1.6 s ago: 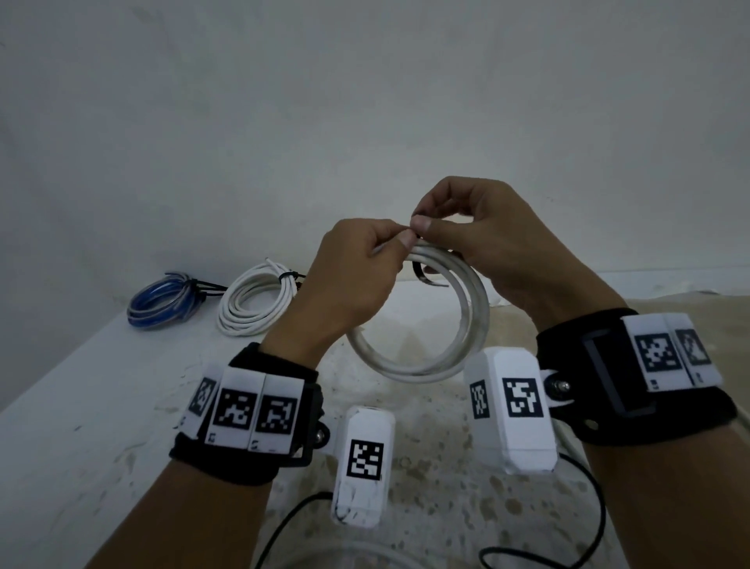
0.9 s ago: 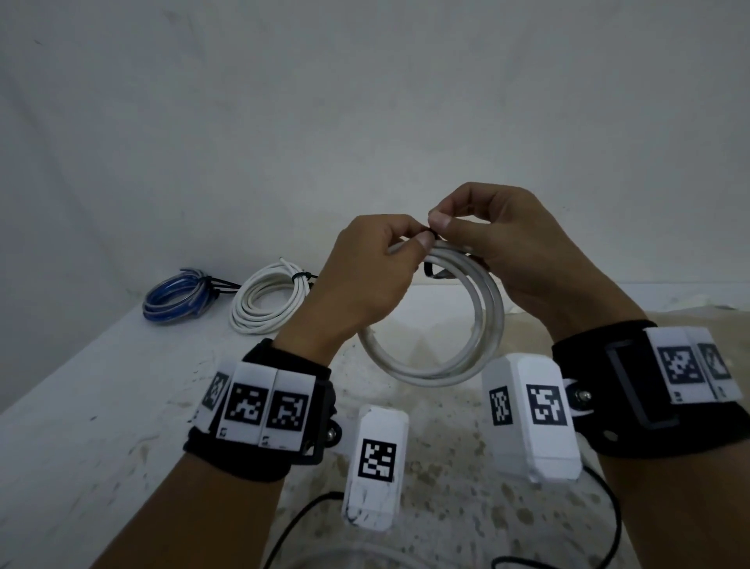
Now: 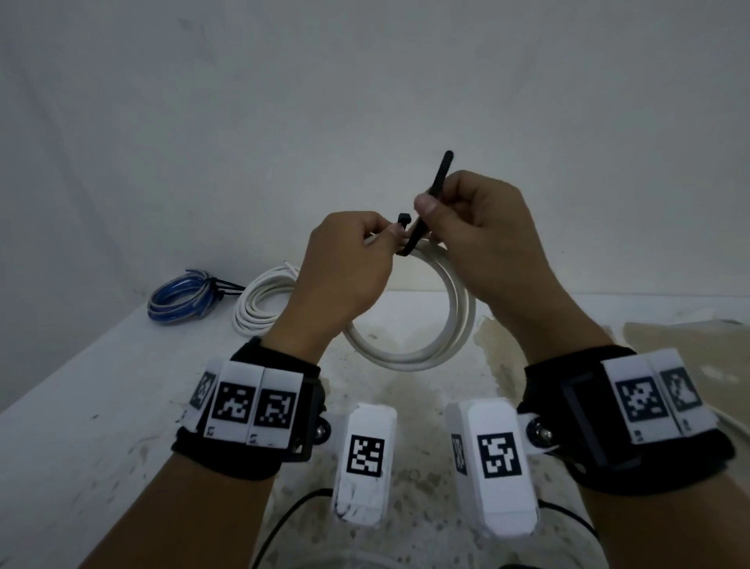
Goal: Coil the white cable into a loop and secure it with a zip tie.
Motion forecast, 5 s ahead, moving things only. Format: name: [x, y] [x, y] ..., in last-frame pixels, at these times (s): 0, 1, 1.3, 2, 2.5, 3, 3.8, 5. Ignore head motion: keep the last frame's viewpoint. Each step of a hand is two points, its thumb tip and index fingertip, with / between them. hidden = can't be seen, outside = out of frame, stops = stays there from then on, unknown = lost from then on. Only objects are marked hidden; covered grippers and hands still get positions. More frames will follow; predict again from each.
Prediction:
coiled white cable: [409, 305] [395, 303] [398, 306] [394, 316] [408, 318] [427, 328] [443, 333] [396, 328]
black zip tie: [424, 218] [402, 261] [407, 263] [422, 273] [430, 274] [439, 266] [455, 247] [416, 245]
left hand: [400, 217]/[413, 238] [381, 222]/[394, 244] [387, 226]/[397, 248] [407, 243]/[411, 255] [425, 246]/[432, 256] [438, 251]/[446, 274] [452, 251]/[462, 262] [414, 255]/[414, 273]
right hand: [424, 197]/[421, 214] [408, 226]/[397, 223] [414, 228]/[404, 223] [413, 247]/[413, 225] [428, 232]/[429, 254] [439, 217]/[438, 248] [452, 215]/[454, 251] [415, 225]/[404, 258]

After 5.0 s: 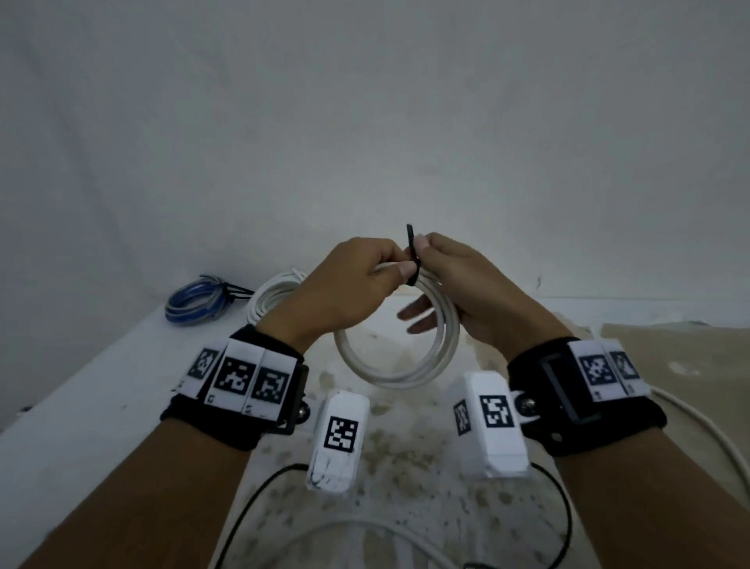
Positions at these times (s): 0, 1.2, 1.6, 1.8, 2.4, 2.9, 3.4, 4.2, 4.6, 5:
coiled white cable: [396, 326] [269, 275] [276, 295] stops
black zip tie: [414, 255] [306, 262] [305, 280] [316, 280] stops
long white cable: [701, 420] [701, 420] [701, 420] [701, 420] [701, 420] outside [502, 539] outside [527, 500] [492, 347]
left hand: [412, 264]/[412, 279] [213, 297]/[218, 299] [224, 320]/[228, 322] [226, 326]/[232, 327] [340, 479]/[326, 468] [346, 447]/[327, 451] [323, 376]/[327, 379] [504, 279]/[509, 262] [530, 270]/[501, 290] [574, 409]/[547, 432]
right hand: [413, 239]/[403, 266] [299, 271]/[291, 280] [295, 290]/[297, 289] [308, 290]/[313, 293] [384, 517]/[404, 496] [497, 436]/[534, 455] [556, 423]/[552, 429] [622, 320]/[618, 328] [703, 226]/[693, 259] [706, 194]/[694, 227]

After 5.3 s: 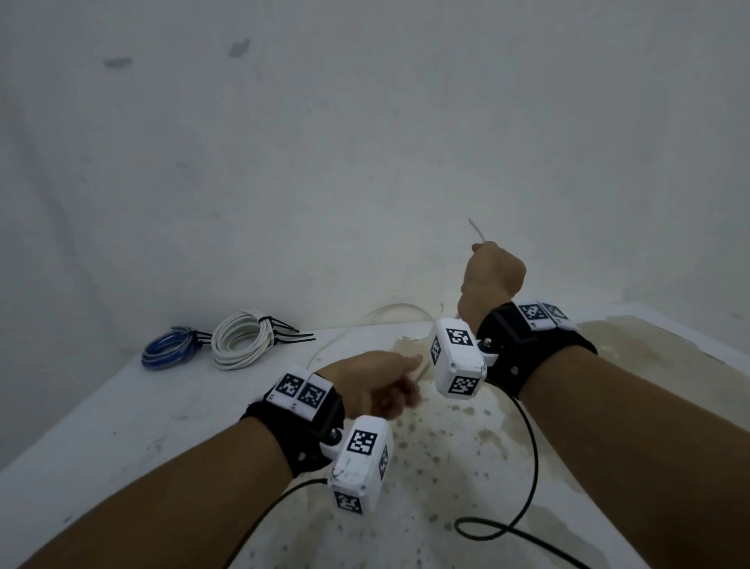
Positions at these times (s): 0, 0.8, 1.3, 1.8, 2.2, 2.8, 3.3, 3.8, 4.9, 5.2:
long white cable: [381, 346] [419, 352] [373, 328] [343, 311] [340, 334] [338, 318] [340, 316] stops
left hand: [410, 367]/[416, 386] [370, 356]/[372, 369] [349, 280]/[358, 287] [339, 273]/[348, 273] [342, 297]/[348, 299] [333, 285]/[340, 287] [335, 281]/[340, 287] [328, 271]/[336, 284] [331, 268]/[339, 281] [337, 273]/[338, 290]
right hand: [479, 259]/[469, 263] [473, 304]/[462, 319] [383, 295]/[368, 312] [364, 269]/[356, 278] [350, 296]/[345, 301] [351, 286]/[342, 289] [365, 274]/[354, 280] [369, 272]/[361, 274] [341, 279]/[345, 295] [341, 278]/[343, 296]

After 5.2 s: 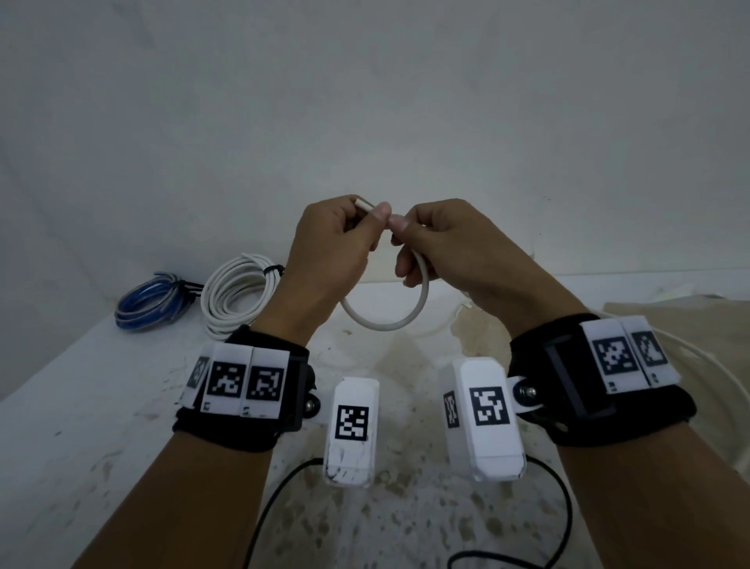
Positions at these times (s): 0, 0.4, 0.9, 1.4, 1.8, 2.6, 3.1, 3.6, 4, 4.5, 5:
long white cable: [384, 275] [391, 268] [456, 94] [708, 62] [602, 93] [481, 174] [475, 200] [423, 195] [380, 184] [380, 236] [372, 244]
left hand: [381, 202]/[381, 235] [364, 191]/[380, 228] [466, 203]/[559, 283] [581, 191]/[614, 158] [483, 198]/[498, 208] [402, 134]/[435, 136] [406, 84]/[445, 110] [404, 97]/[441, 109] [361, 128]/[389, 121] [355, 185]/[380, 188] [366, 154]/[385, 181]
right hand: [389, 213]/[391, 246] [399, 209]/[398, 247] [537, 9]/[503, 52] outside outside [584, 106]/[560, 151] [564, 138]/[538, 182] [496, 133]/[490, 173] [425, 127]/[417, 155] [397, 187]/[398, 218] [407, 148]/[419, 189]

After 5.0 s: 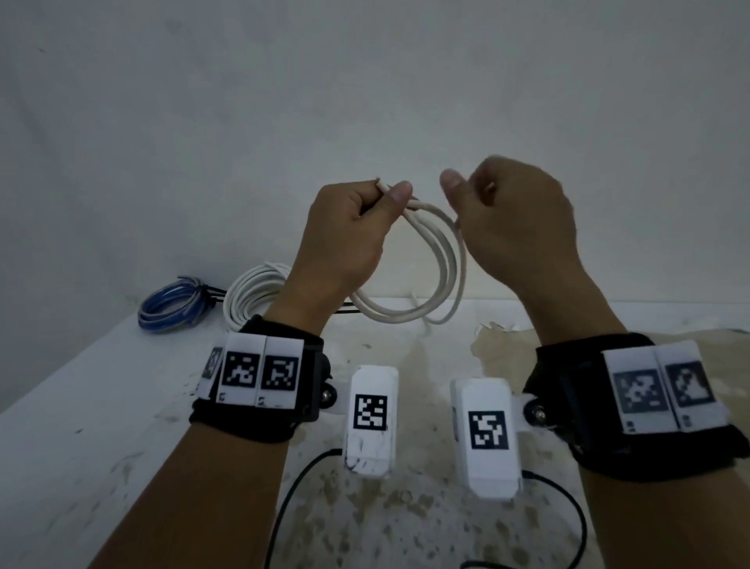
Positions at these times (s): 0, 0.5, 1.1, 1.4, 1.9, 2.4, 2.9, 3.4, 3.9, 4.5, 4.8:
long white cable: [405, 262] [403, 254] [401, 264] [403, 277] [412, 271] [421, 245] [474, 192] [493, 196] [503, 205] [442, 261] [446, 285]
left hand: [407, 175]/[423, 201] [388, 164]/[408, 186] [392, 176]/[414, 201] [410, 196]/[414, 231] [415, 191]/[421, 227] [375, 196]/[404, 213] [444, 258]/[468, 323] [435, 241]/[456, 231] [395, 151]/[442, 156] [432, 103]/[456, 141] [439, 147]/[482, 165]
right hand: [446, 170]/[453, 210] [433, 216]/[437, 236] [433, 227]/[408, 244] [417, 204]/[407, 242] [430, 208]/[428, 236] [452, 199]/[434, 224] [542, 157]/[514, 178] [598, 141]/[574, 170] [613, 140]/[597, 177] [527, 163]/[518, 225] [503, 183]/[510, 247]

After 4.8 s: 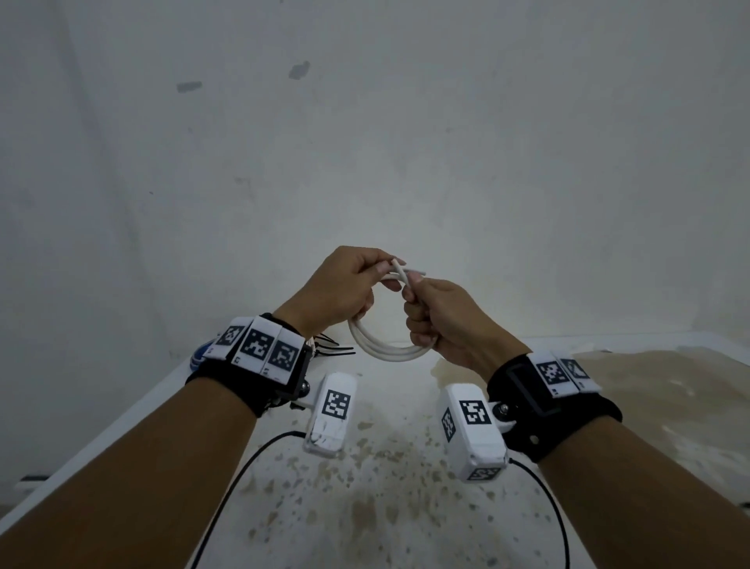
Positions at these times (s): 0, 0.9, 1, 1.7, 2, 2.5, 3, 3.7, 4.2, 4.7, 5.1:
long white cable: [393, 314] [398, 326] [400, 327] [400, 319] [399, 329] [406, 336] [416, 350] [557, 388] [602, 426] [560, 430] [514, 410]
black zip tie: outside outside outside outside outside outside outside outside [725, 505] [690, 495] [517, 381]
left hand: [385, 260]/[404, 266] [398, 253]/[404, 278] [398, 255]/[404, 278] [381, 250]/[396, 268] [394, 261]/[401, 279] [400, 267]/[407, 283] [411, 290]/[413, 305] [560, 329]/[557, 346] [601, 361]/[598, 381] [562, 367]/[560, 387] [523, 353]/[514, 370]
right hand: [412, 273]/[414, 297] [423, 271]/[414, 283] [425, 276]/[418, 286] [423, 275]/[403, 288] [414, 277]/[398, 285] [429, 277]/[405, 311] [428, 294]/[428, 321] [572, 324]/[573, 359] [673, 410]/[675, 437] [713, 472]/[734, 488] [537, 354]/[539, 352]

